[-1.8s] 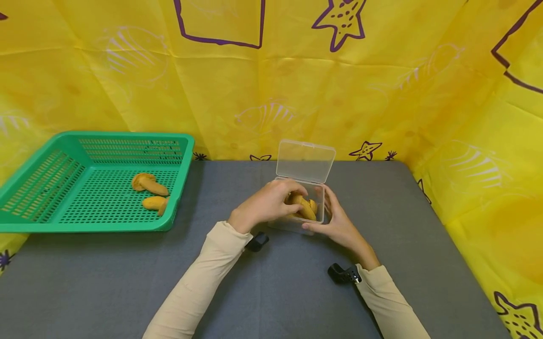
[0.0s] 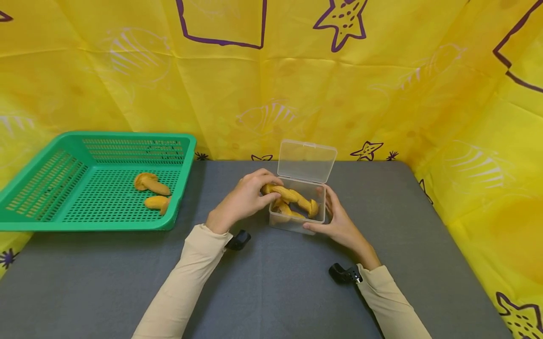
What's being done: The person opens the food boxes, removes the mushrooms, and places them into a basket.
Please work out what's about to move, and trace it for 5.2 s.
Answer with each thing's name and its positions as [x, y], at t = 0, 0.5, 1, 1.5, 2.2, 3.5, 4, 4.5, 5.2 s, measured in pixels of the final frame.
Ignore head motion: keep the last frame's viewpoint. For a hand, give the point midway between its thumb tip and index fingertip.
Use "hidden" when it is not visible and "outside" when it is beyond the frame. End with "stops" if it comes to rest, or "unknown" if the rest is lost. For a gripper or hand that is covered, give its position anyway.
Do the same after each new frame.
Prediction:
yellow mushroom with long stem: [280, 192] [268, 190] [250, 191] [230, 190] [202, 188] [139, 185] [133, 192] [136, 206] [136, 217]
left hand: [279, 192] [267, 189] [249, 191] [228, 191] [198, 189] [133, 184] [125, 188] [133, 196] [137, 193]

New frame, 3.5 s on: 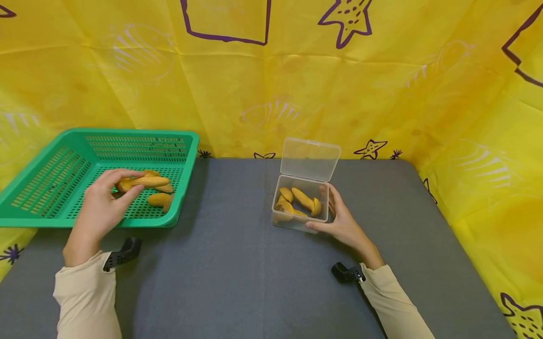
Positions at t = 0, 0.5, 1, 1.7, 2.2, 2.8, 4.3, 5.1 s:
yellow mushroom with long stem: [143, 183] [136, 190] [139, 203] [138, 213] stops
left hand: [136, 181] [129, 185] [136, 194] [141, 190] [159, 187] [182, 190] [244, 201] [285, 200]

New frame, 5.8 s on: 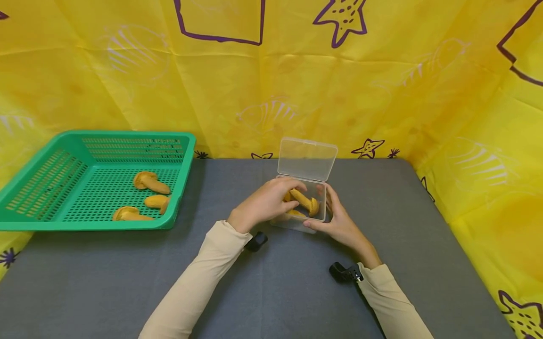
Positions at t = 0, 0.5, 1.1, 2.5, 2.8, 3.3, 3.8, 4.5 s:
yellow mushroom with round cap: [306, 202] [306, 202] [309, 204] [310, 206] [311, 205] [312, 200] [306, 195] [280, 188]
left hand: [300, 199] [306, 198] [307, 201] [309, 204] [312, 205] [310, 199] [305, 193] [281, 189]

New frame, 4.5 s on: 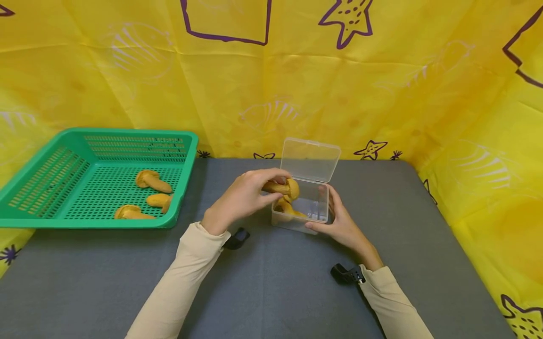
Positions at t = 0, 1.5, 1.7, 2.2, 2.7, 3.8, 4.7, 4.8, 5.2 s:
yellow mushroom with round cap: [283, 188] [204, 179] [189, 175] [167, 172] [151, 175] [149, 189] [145, 201] stops
left hand: [284, 190] [203, 178] [188, 174] [163, 170] [149, 173] [142, 186] [144, 179] [147, 179] [162, 180]

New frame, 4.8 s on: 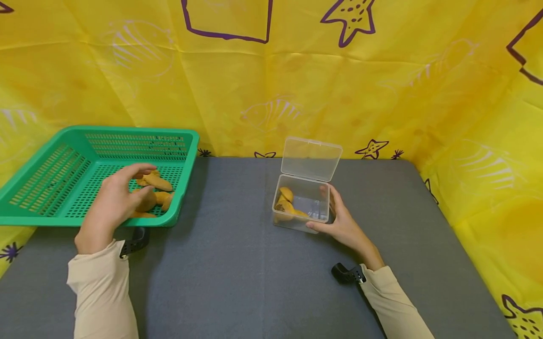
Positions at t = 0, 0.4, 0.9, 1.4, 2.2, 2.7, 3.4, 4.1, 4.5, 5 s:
left hand: [148, 178] [162, 178] [184, 182] [203, 186] [249, 202] [275, 203] [295, 206] [294, 212] stops

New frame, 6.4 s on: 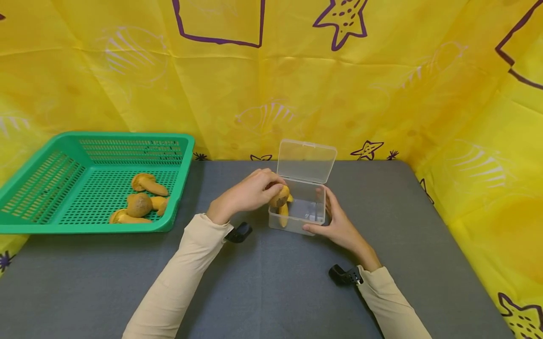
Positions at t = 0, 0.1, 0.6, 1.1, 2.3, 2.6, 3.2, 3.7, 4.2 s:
yellow mushroom with brown-patched cap: [280, 196] [279, 195] [276, 194] [272, 195] [217, 188] [196, 184] [157, 176] [140, 180] [129, 186]
left hand: [282, 189] [283, 194] [275, 200] [272, 201] [219, 191] [197, 187] [155, 178] [137, 179] [125, 184]

